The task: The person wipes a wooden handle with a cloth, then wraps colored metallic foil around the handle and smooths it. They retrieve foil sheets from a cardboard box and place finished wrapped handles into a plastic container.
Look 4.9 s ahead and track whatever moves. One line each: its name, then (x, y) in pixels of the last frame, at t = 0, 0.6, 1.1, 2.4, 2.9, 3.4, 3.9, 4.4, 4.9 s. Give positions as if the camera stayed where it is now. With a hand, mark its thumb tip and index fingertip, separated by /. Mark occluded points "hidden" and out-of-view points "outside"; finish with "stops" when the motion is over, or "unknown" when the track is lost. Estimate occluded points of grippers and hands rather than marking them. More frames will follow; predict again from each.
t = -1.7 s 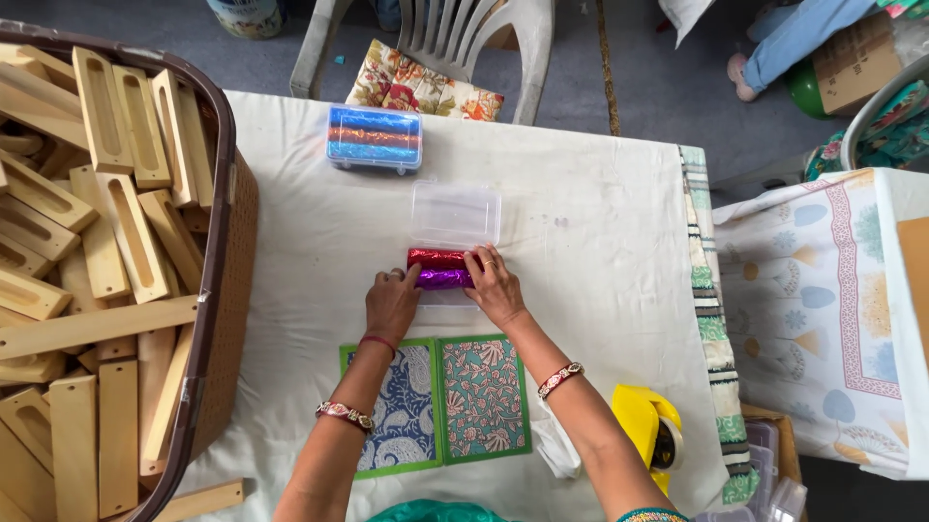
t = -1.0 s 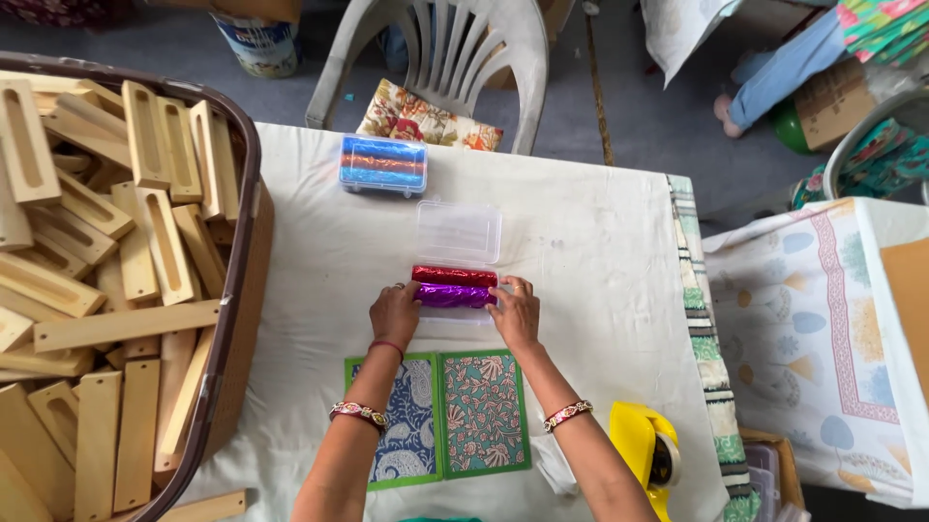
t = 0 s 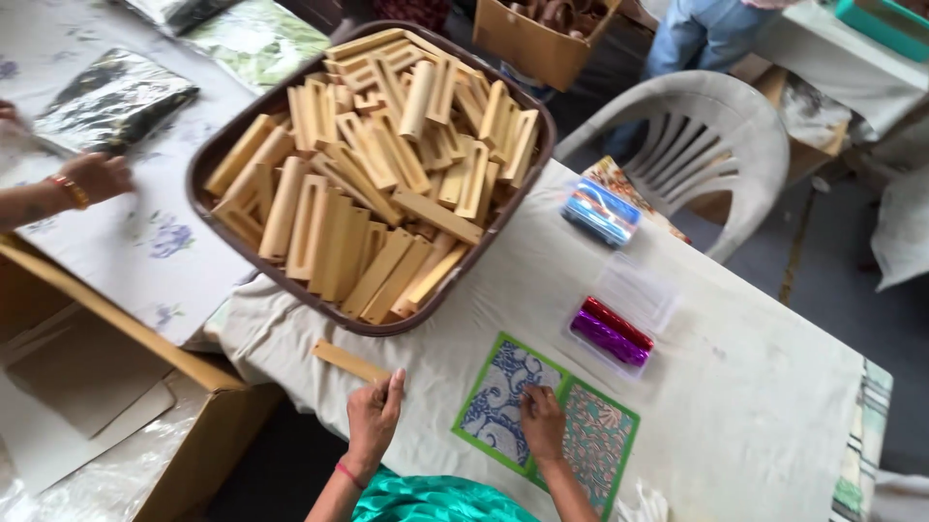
slotted wooden handle: (376, 273) (376, 273) (317, 254) (518, 379) (538, 396) (530, 386) (531, 374) (511, 381) (521, 383)
slotted wooden handle: (437, 215) (437, 215) (371, 223) (601, 422) stops
white wiping cloth: (643, 506) (643, 506) hidden (622, 468) (571, 380) (558, 379) (544, 409) (530, 378) (554, 365)
left hand: (401, 374)/(396, 397) (350, 287)/(333, 263) (355, 277)/(338, 259) (497, 374)/(510, 378) (526, 385)/(542, 386) (515, 378)/(528, 386) (509, 380)/(523, 375) (483, 366)/(501, 388) (506, 377)/(510, 391)
right hand: (519, 392)/(524, 388) (431, 276)/(434, 266) (393, 246)/(389, 214) (592, 485)/(613, 459) (556, 390)/(568, 372) (551, 388)/(552, 375) (533, 411)/(530, 401) (513, 387)/(513, 370) (527, 374)/(533, 354)

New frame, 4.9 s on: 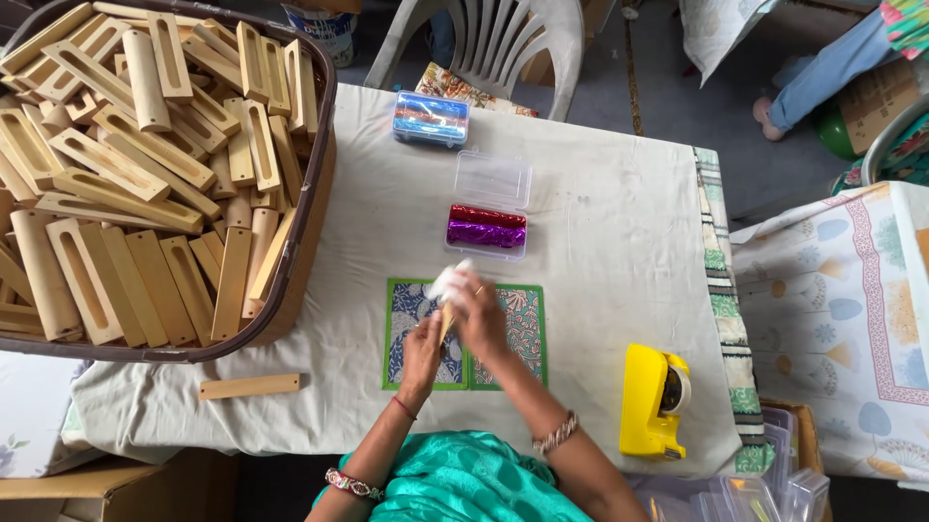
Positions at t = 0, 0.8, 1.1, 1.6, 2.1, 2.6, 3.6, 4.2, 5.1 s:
slotted wooden handle: (449, 313) (452, 301) (449, 293) (435, 300) (448, 312) (449, 295) (432, 293) (441, 310) (455, 325)
white wiping cloth: (453, 283) (475, 276) (457, 314) (461, 323) (457, 286) (435, 334) (439, 311) (441, 310) (478, 305)
left hand: (437, 314)/(450, 326) (438, 298)/(460, 311) (440, 300)/(453, 315) (424, 298)/(441, 306) (422, 295)/(454, 316) (434, 301)/(450, 312) (427, 296)/(441, 300) (409, 297)/(449, 298) (450, 319)/(463, 312)
right hand: (451, 304)/(450, 282) (472, 294)/(470, 280) (462, 338)/(451, 325) (468, 338)/(461, 318) (452, 310)/(446, 288) (449, 350)/(442, 328) (451, 335)/(442, 313) (458, 338)/(439, 315) (471, 277)/(467, 282)

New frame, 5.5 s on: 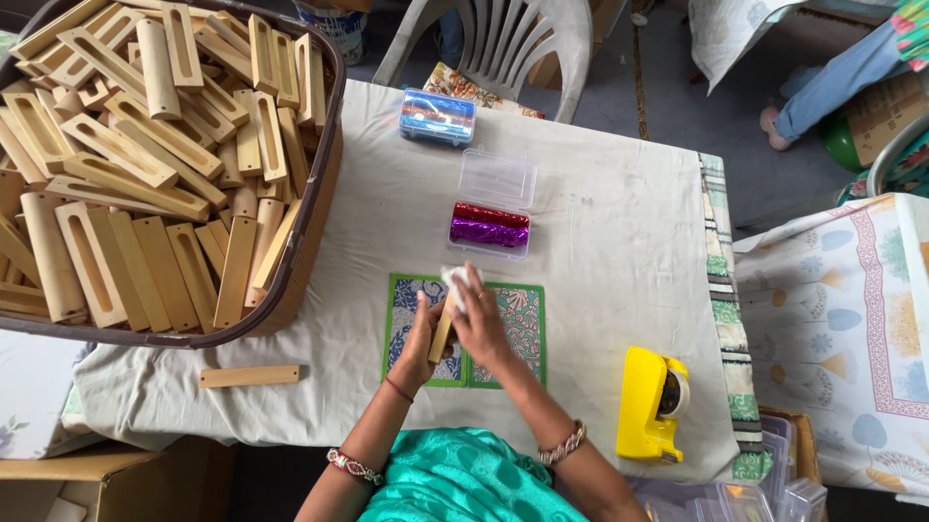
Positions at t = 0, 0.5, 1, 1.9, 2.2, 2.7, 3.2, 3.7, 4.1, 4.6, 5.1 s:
slotted wooden handle: (443, 325) (425, 309) (433, 301) (435, 305) (440, 322) (439, 322) (431, 303) (434, 321) (431, 299) (429, 307) (444, 334)
white wiping cloth: (456, 284) (449, 334) (436, 320) (436, 338) (466, 285) (467, 292) (435, 330) (451, 282) (445, 356) (429, 319) (470, 308)
left hand: (421, 293)/(462, 295) (415, 297)/(432, 307) (422, 297)/(439, 298) (426, 304)/(445, 321) (434, 306)/(450, 320) (435, 307)/(450, 323) (408, 295)/(436, 304) (422, 294)/(446, 313) (425, 294)/(437, 299) (422, 298)/(438, 303) (449, 321)/(452, 336)
right hand: (454, 302)/(458, 275) (451, 363)/(446, 340) (451, 344)/(448, 318) (448, 354)/(441, 331) (465, 309)/(459, 292) (466, 321)/(452, 307) (435, 360)/(427, 336) (450, 308)/(446, 284) (454, 369)/(444, 353) (442, 344)/(429, 324) (466, 283)/(459, 281)

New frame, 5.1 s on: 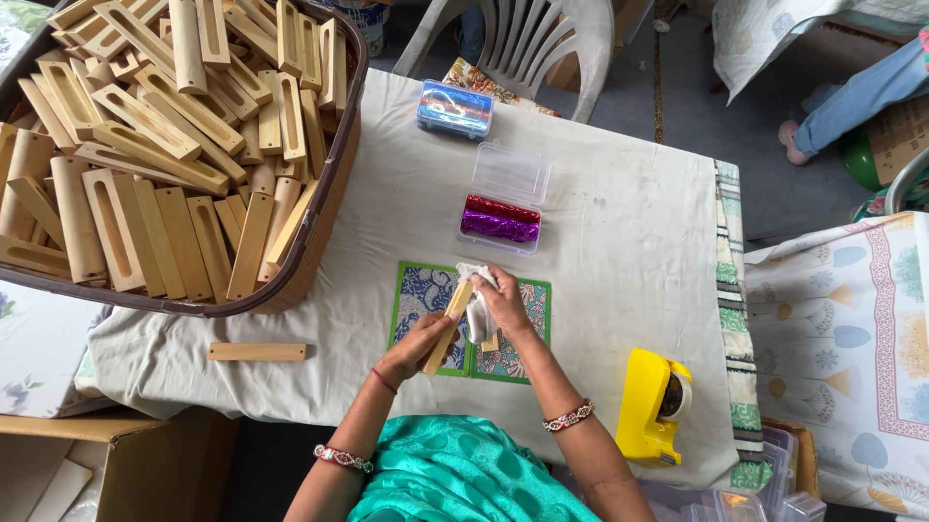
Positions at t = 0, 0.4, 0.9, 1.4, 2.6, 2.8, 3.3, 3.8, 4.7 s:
slotted wooden handle: (449, 326) (432, 309) (421, 301) (429, 302) (409, 285) (406, 280) (409, 298) stops
slotted wooden handle: (489, 339) (489, 339) (489, 339) (489, 339) (489, 339) (494, 276) (448, 296) (441, 301) (459, 291)
white wiping cloth: (476, 302) (446, 297) (443, 330) (470, 352) (479, 335) (485, 326) (480, 324) (455, 308) (456, 325)
left hand: (455, 313)/(457, 329) (431, 289)/(449, 299) (404, 285)/(430, 296) (416, 284)/(436, 287) (412, 300)/(403, 266) (420, 301)/(405, 272) (430, 321)/(451, 328) (433, 325)/(447, 328) (440, 323)/(456, 326)
right hand: (474, 277)/(467, 275) (442, 322)/(441, 291) (442, 356)/(440, 330) (469, 333)/(474, 322) (475, 345)/(469, 326) (480, 336)/(493, 308) (470, 314)/(479, 300) (458, 334)/(448, 314) (458, 342)/(455, 324)

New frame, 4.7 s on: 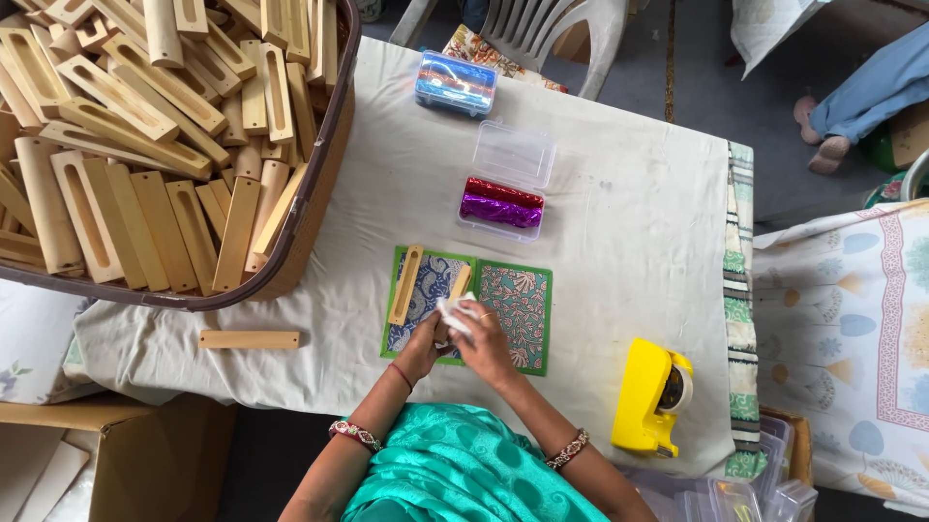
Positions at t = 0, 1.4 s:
white wiping cloth: (454, 315) (439, 338)
right hand: (456, 332)/(454, 313) (443, 357)/(432, 338)

